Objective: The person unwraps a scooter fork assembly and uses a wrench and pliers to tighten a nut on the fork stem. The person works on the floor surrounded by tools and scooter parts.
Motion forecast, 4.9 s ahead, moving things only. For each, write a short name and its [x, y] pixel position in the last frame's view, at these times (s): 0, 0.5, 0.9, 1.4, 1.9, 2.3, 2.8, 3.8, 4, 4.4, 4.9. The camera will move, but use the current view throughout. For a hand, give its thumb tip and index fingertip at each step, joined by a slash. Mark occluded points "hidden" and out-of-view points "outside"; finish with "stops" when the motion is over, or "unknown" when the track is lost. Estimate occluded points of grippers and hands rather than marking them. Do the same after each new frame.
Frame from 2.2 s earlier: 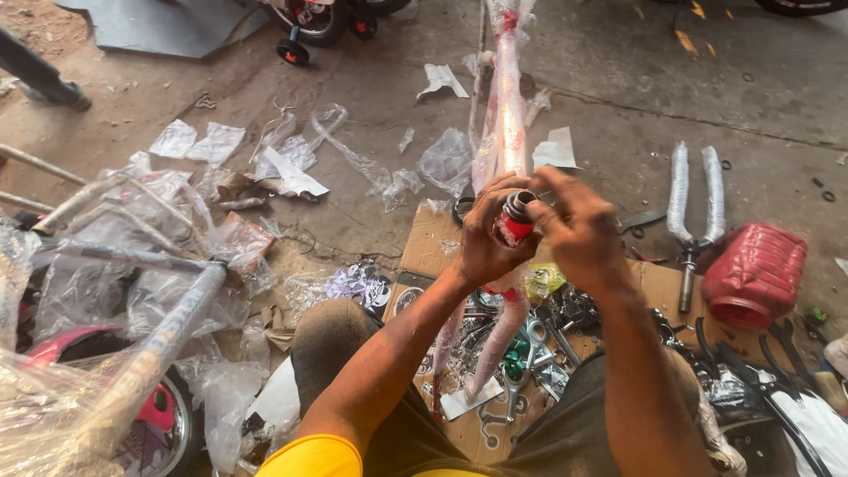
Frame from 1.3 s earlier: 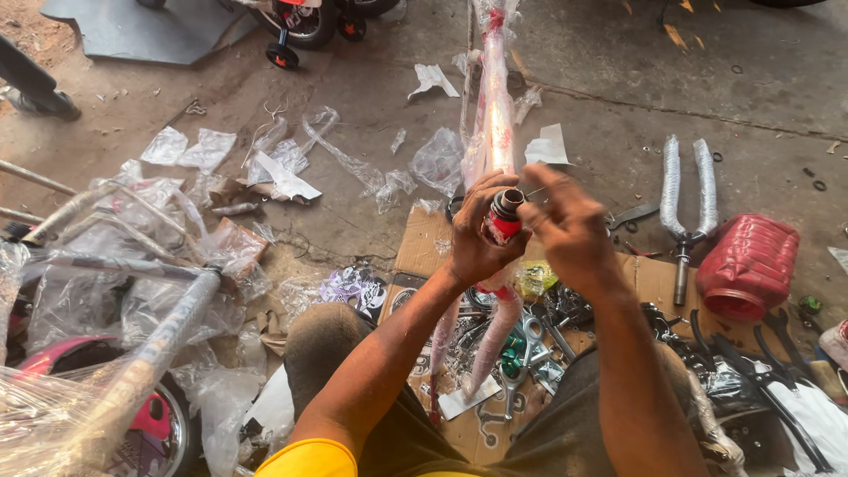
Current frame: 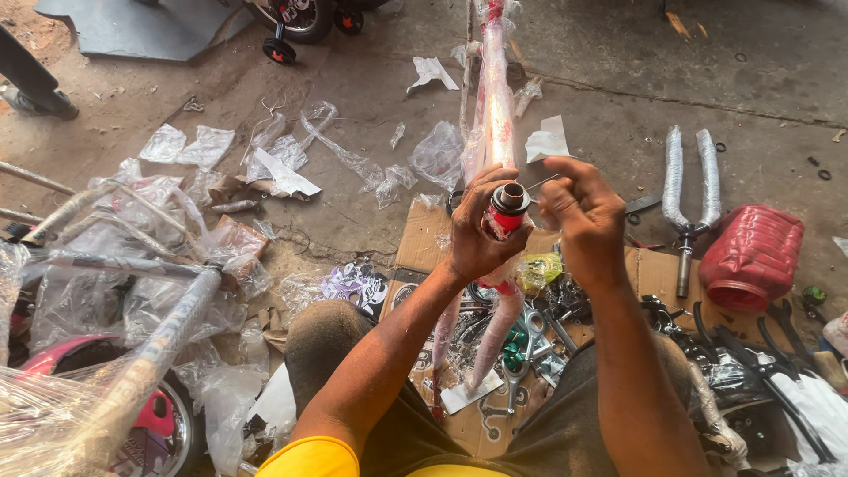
pink plastic-wrapped bike frame: [498, 117] [498, 119] [499, 119] [497, 118] [497, 119] [495, 117] [494, 117] [490, 118] [489, 119] [491, 108] [488, 65]
pink plastic-wrapped fork: [482, 294] [483, 295] [483, 297] [481, 298] [482, 297] [481, 293] [479, 294] [477, 290] [476, 293] [482, 285] [474, 250]
thin wire piece: [541, 182] hidden hidden hidden hidden hidden hidden hidden hidden [555, 166] [555, 166]
left hand: [528, 224]/[513, 182] [525, 224]/[512, 181] [522, 223]/[494, 173] [524, 227]/[474, 165] [523, 225]/[477, 165] [528, 226]/[476, 166] [524, 224]/[480, 171] [513, 220]/[471, 166] [518, 220]/[470, 163] [536, 190]/[510, 157] [521, 121]/[500, 100]
right hand: [535, 192]/[538, 164] [503, 205]/[511, 167] [494, 209]/[491, 180] [489, 204]/[483, 189] [484, 204]/[485, 184] [483, 206]/[488, 182] [488, 192]/[495, 174] [496, 209]/[488, 179] [483, 198]/[496, 176] [504, 279]/[507, 272] [470, 238]/[476, 230]

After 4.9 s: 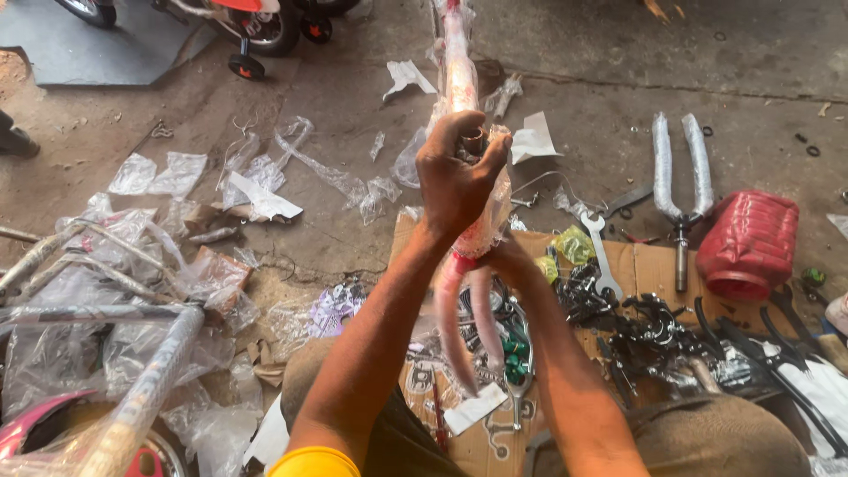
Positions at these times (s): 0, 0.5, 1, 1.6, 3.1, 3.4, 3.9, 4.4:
pink plastic-wrapped bike frame: [461, 82] [453, 84] [449, 73] [446, 59] [449, 61] [444, 72] [423, 76] [444, 69]
pink plastic-wrapped fork: [465, 269] [459, 268] [456, 256] [446, 246] [439, 246] [455, 265] [448, 263] [446, 256]
left hand: [502, 139]/[478, 118] [501, 141]/[471, 117] [489, 122]/[458, 97] [475, 109]/[442, 84] [467, 129]/[452, 101] [488, 131]/[463, 106] [473, 124]/[451, 112] [489, 124]/[468, 105]
right hand: [460, 257]/[466, 247] [462, 238]/[466, 229] [490, 249]/[485, 233] [446, 246]/[450, 237] [451, 261]/[436, 236] [465, 284]/[454, 272] [454, 283]/[452, 261] [449, 247]/[453, 246]

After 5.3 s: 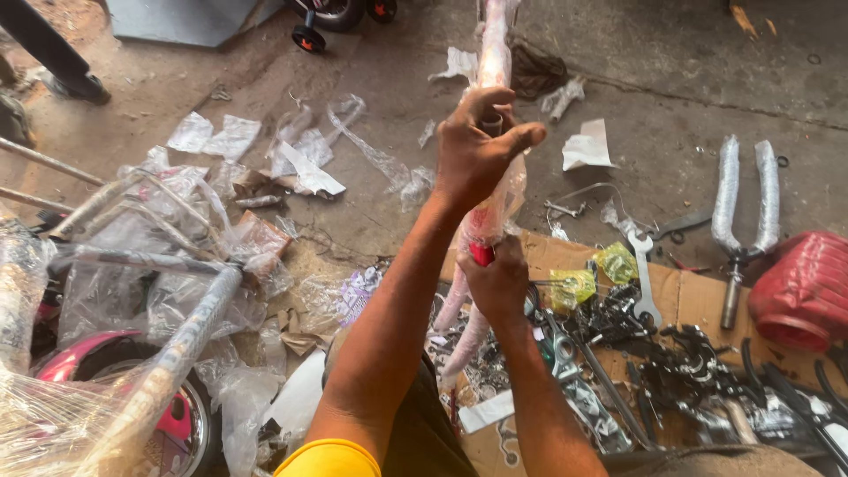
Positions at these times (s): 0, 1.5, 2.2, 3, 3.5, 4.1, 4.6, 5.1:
pink plastic-wrapped bike frame: [494, 64] [494, 83] [475, 96] [524, 89] [532, 103] [533, 91] [542, 91] [584, 130]
pink plastic-wrapped fork: [480, 260] [512, 273] [521, 283] [521, 281] [522, 277] [529, 286] [531, 283] [489, 294]
left hand: [538, 128]/[508, 104] [532, 271]/[534, 255] [534, 300]/[545, 265] [533, 298]/[546, 270] [537, 270]/[539, 250] [545, 248]/[573, 265] [576, 249]/[582, 259] [550, 253]/[528, 238]
right hand: [465, 261]/[484, 251] [480, 179]/[476, 147] [494, 183]/[492, 161] [571, 145]/[575, 134] [602, 162]/[596, 147] [586, 152]/[591, 152] [616, 151]/[617, 135] [657, 214]/[654, 208]

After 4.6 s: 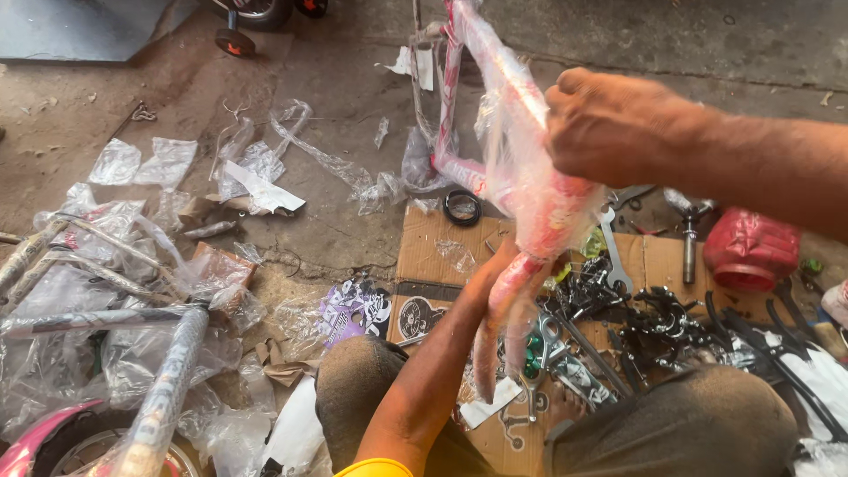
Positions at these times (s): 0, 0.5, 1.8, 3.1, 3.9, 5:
pink plastic-wrapped bike frame: [511, 93] [553, 125] [517, 201] [463, 133] [526, 302] [539, 306]
pink plastic-wrapped fork: [518, 278] [481, 297] [504, 291] [472, 326] [523, 336] [538, 332]
left hand: [557, 240]/[562, 247] [535, 249]/[508, 235] [507, 299]/[515, 275] [533, 261]/[518, 243] [545, 259]/[529, 242] [557, 258]/[534, 239]
right hand: [591, 146]/[590, 131] [632, 200]/[628, 193] [567, 198]/[561, 195] [458, 296]/[457, 284] [598, 267]/[595, 260] [518, 371]/[516, 358]

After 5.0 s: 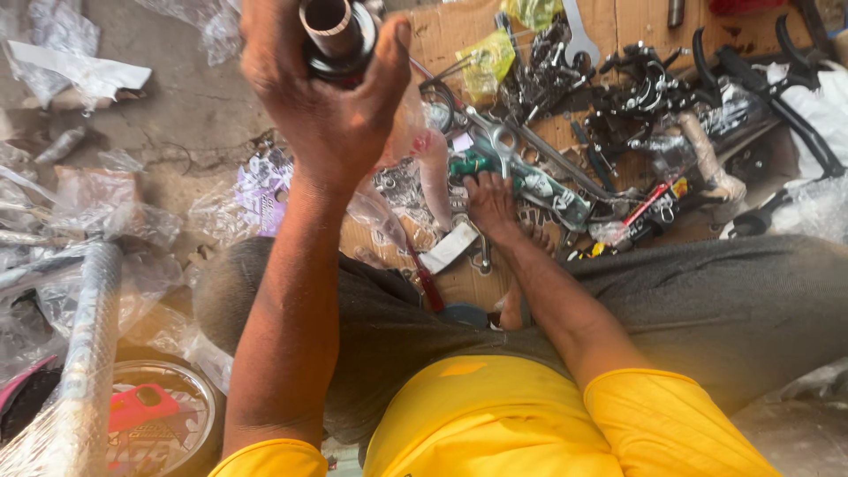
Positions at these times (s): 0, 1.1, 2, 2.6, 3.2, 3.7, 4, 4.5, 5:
pink plastic-wrapped bike frame: [391, 126] outside outside outside outside outside outside outside outside
pink plastic-wrapped fork: [400, 166] [368, 180] [357, 186] [358, 197] [351, 198] [353, 190] [362, 184] [368, 182] [368, 180]
black headset nut: hidden outside outside outside [272, 23] [281, 32] [287, 21] [295, 16] outside
left hand: [396, 32]/[342, 6] [368, 16]/outside [373, 36]/outside [314, 69]/outside [314, 90]/outside [315, 78]/outside [319, 60]/outside stops
right hand: [468, 193]/[465, 180] outside outside outside [297, 33]/[274, 0] [286, 39]/outside [288, 35]/outside [302, 25]/outside [288, 38]/outside

